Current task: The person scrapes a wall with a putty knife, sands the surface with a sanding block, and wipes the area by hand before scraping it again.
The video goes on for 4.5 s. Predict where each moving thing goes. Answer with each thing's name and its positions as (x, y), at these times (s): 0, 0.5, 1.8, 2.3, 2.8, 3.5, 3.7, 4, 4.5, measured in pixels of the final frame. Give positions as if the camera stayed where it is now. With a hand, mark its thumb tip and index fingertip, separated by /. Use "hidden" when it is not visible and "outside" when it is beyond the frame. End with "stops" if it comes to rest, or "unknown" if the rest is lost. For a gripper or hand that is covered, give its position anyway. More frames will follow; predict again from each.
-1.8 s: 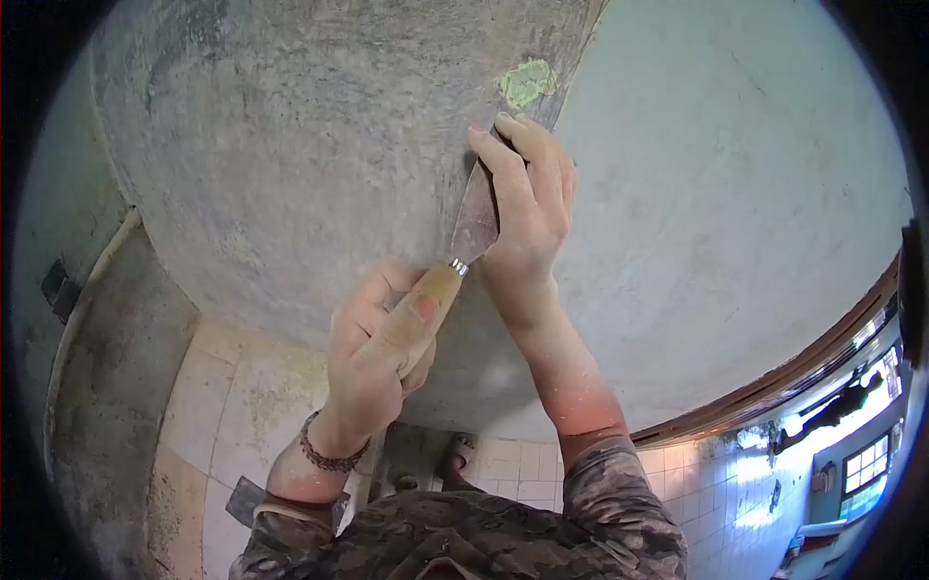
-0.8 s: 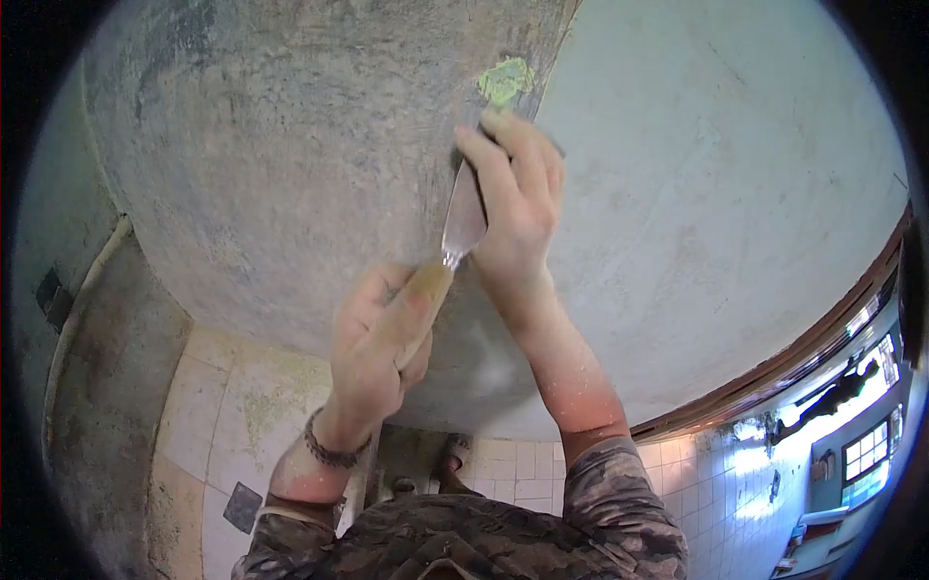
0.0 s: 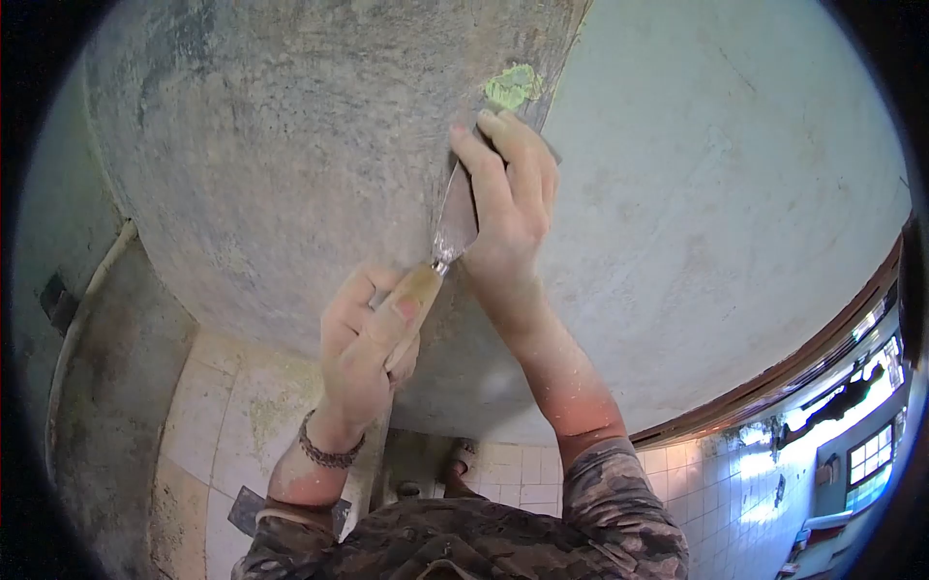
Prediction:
putty knife with wooden handle: (441, 265) (435, 255) (425, 247) (429, 243) (696, 121) (707, 120) (695, 123) (727, 142) (735, 157)
left hand: (398, 280)/(419, 279) (392, 278)/(415, 274) (379, 262)/(398, 259) (374, 279)/(397, 261) (500, 220)/(467, 135) (499, 140)/(512, 81) stops
right hand: (463, 158)/(466, 129) (464, 166)/(463, 125) (465, 156)/(467, 121) (464, 163)/(466, 117) (567, 88)/(580, 87) (574, 77)/(588, 75) (563, 79)/(578, 79) (594, 79)/(599, 82) (616, 73)/(610, 78)

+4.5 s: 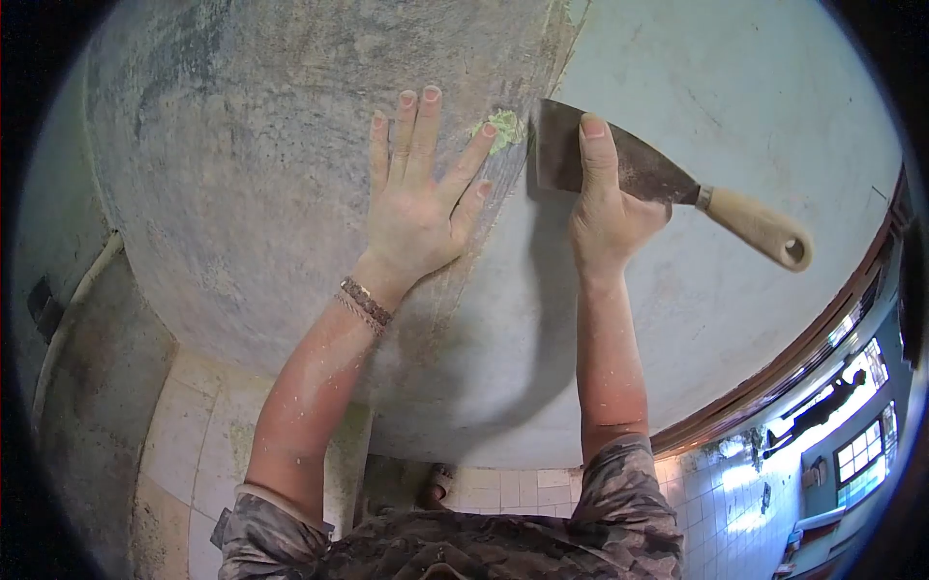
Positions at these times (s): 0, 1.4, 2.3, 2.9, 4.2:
putty knife with wooden handle: (694, 194) (656, 221) (647, 220) (661, 207) (356, 459)
left hand: (481, 183)/(492, 130) (478, 187)/(485, 143) (473, 188)/(479, 138) (473, 190)/(474, 138) (297, 464)/(289, 448)
right hand: (590, 124)/(585, 126) (559, 150)/(562, 149) (544, 149)/(550, 143) (533, 155)/(537, 153) (358, 497)/(369, 482)

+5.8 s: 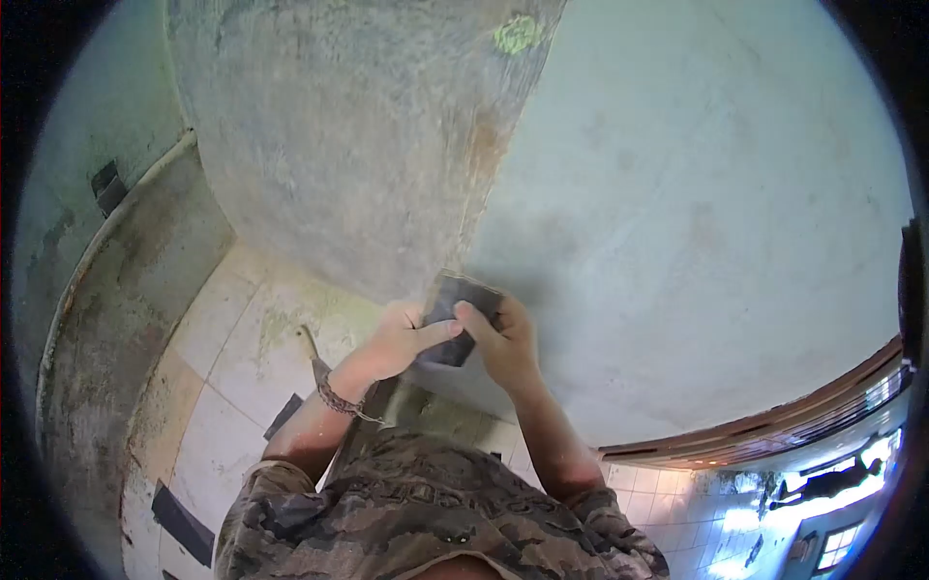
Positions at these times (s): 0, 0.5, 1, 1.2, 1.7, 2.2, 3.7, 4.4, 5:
folded dark sandpaper block: (459, 316) (521, 81) (475, 69) (488, 65) (485, 71) (507, 59) (523, 59) (504, 79) (482, 66)
left hand: (451, 323)/(455, 319) (456, 82)/(449, 68) outside outside outside outside outside outside (468, 101)/(469, 50)
right hand: (456, 311)/(460, 296) (523, 71)/(542, 80) (487, 41)/(525, 58) (498, 27)/(533, 49) (492, 39)/(539, 60) (499, 40)/(544, 47) (528, 19)/(556, 40) (520, 46)/(546, 62) (501, 62)/(529, 90)

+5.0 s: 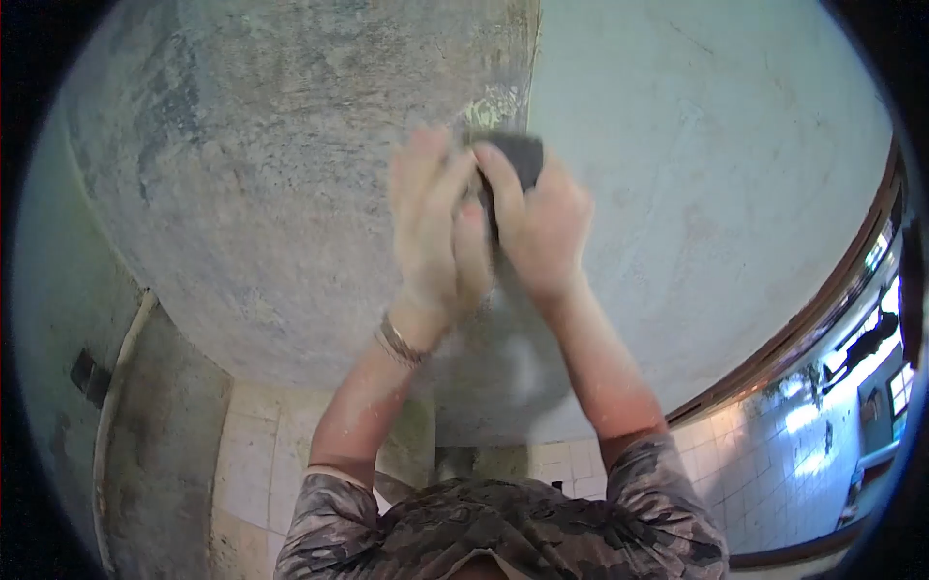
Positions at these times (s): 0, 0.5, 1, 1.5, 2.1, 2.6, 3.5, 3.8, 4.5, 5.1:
folded dark sandpaper block: (504, 181) (507, 188) (527, 119) (524, 162) (528, 181) (519, 187) (465, 168) (447, 162) (447, 156) (435, 156)
left hand: (473, 208)/(455, 148) (547, 224)/(493, 146) (564, 174)/(517, 69) (564, 210)/(514, 111) (568, 215)/(517, 122) (558, 227)/(505, 139) unknown
right hand: (487, 149)/(513, 164) (588, 249)/(596, 221) (581, 270)/(614, 229) unknown

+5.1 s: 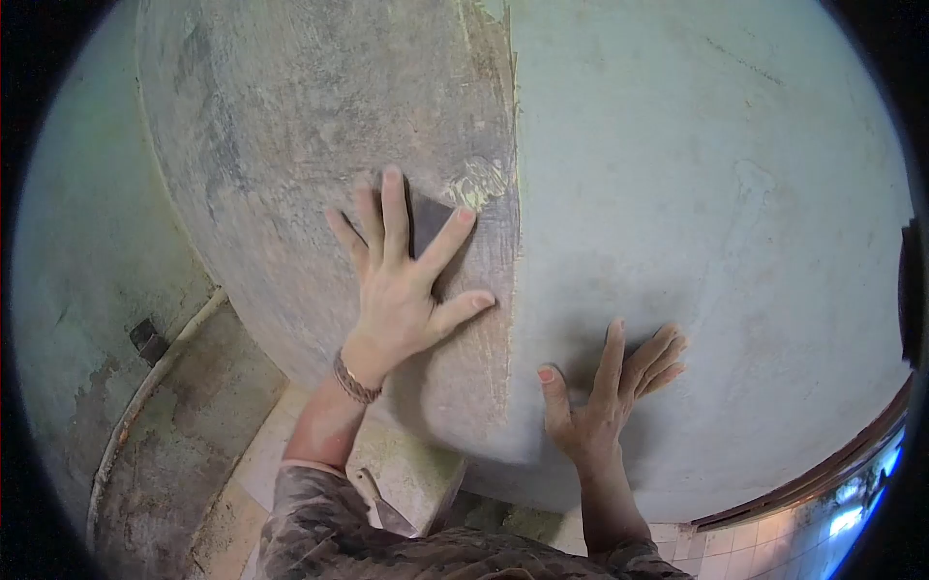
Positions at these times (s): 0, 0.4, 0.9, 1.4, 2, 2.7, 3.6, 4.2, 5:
folded dark sandpaper block: (428, 236) (445, 179) (427, 227) (433, 187) (427, 220) (450, 182) (392, 292) (412, 299) (472, 325)
left hand: (497, 291)/(471, 203) (493, 255)/(488, 172) (462, 262)/(470, 208) (486, 255)/(491, 185) (469, 256)/(460, 191) (498, 224)/(505, 177) (420, 305)/(399, 290) (443, 329)/(417, 306) (449, 352)/(448, 330)

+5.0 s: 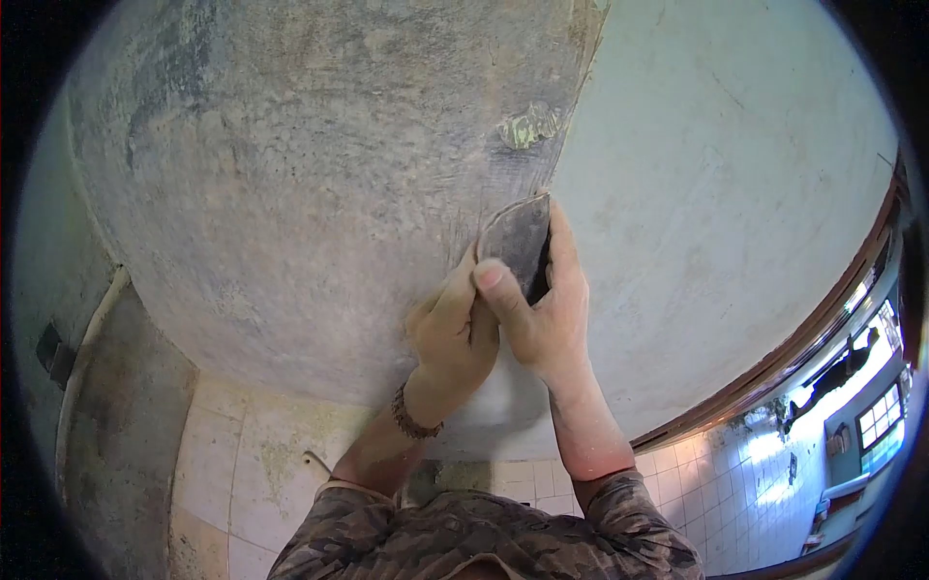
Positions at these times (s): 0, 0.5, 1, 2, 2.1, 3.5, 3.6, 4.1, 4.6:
folded dark sandpaper block: (517, 249) (533, 233) (540, 240) (569, 170) (549, 187) (574, 166) (559, 180) (554, 194) (570, 162)
left hand: (479, 282)/(480, 259) (491, 281)/(497, 259) (507, 229)/(508, 218) (476, 169)/(498, 130) (475, 169)/(500, 131) (462, 187)/(489, 153) (455, 189)/(485, 151) stops
right hand: (471, 269)/(546, 193) (487, 232)/(544, 199) (507, 195)/(523, 201) (556, 121)/(567, 128) (538, 139)/(558, 140) (541, 119)/(564, 126) (529, 133)/(554, 136) (520, 165)/(548, 160) (540, 115)/(555, 122)

